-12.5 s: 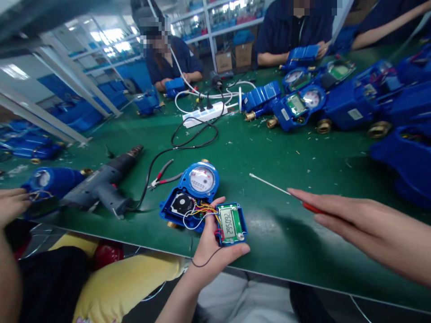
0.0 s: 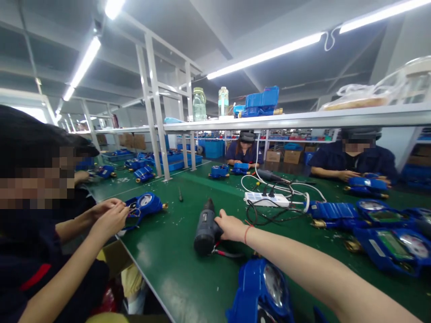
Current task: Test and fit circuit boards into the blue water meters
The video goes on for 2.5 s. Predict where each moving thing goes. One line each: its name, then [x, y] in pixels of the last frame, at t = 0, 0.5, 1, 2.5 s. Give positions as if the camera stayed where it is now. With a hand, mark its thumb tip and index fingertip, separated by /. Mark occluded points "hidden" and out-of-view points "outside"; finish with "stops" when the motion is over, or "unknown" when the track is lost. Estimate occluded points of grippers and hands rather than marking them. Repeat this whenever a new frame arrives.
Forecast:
grey heat gun: [207, 229] [195, 224] stops
right hand: [218, 233]/[216, 223] [265, 231]/[261, 228] outside outside

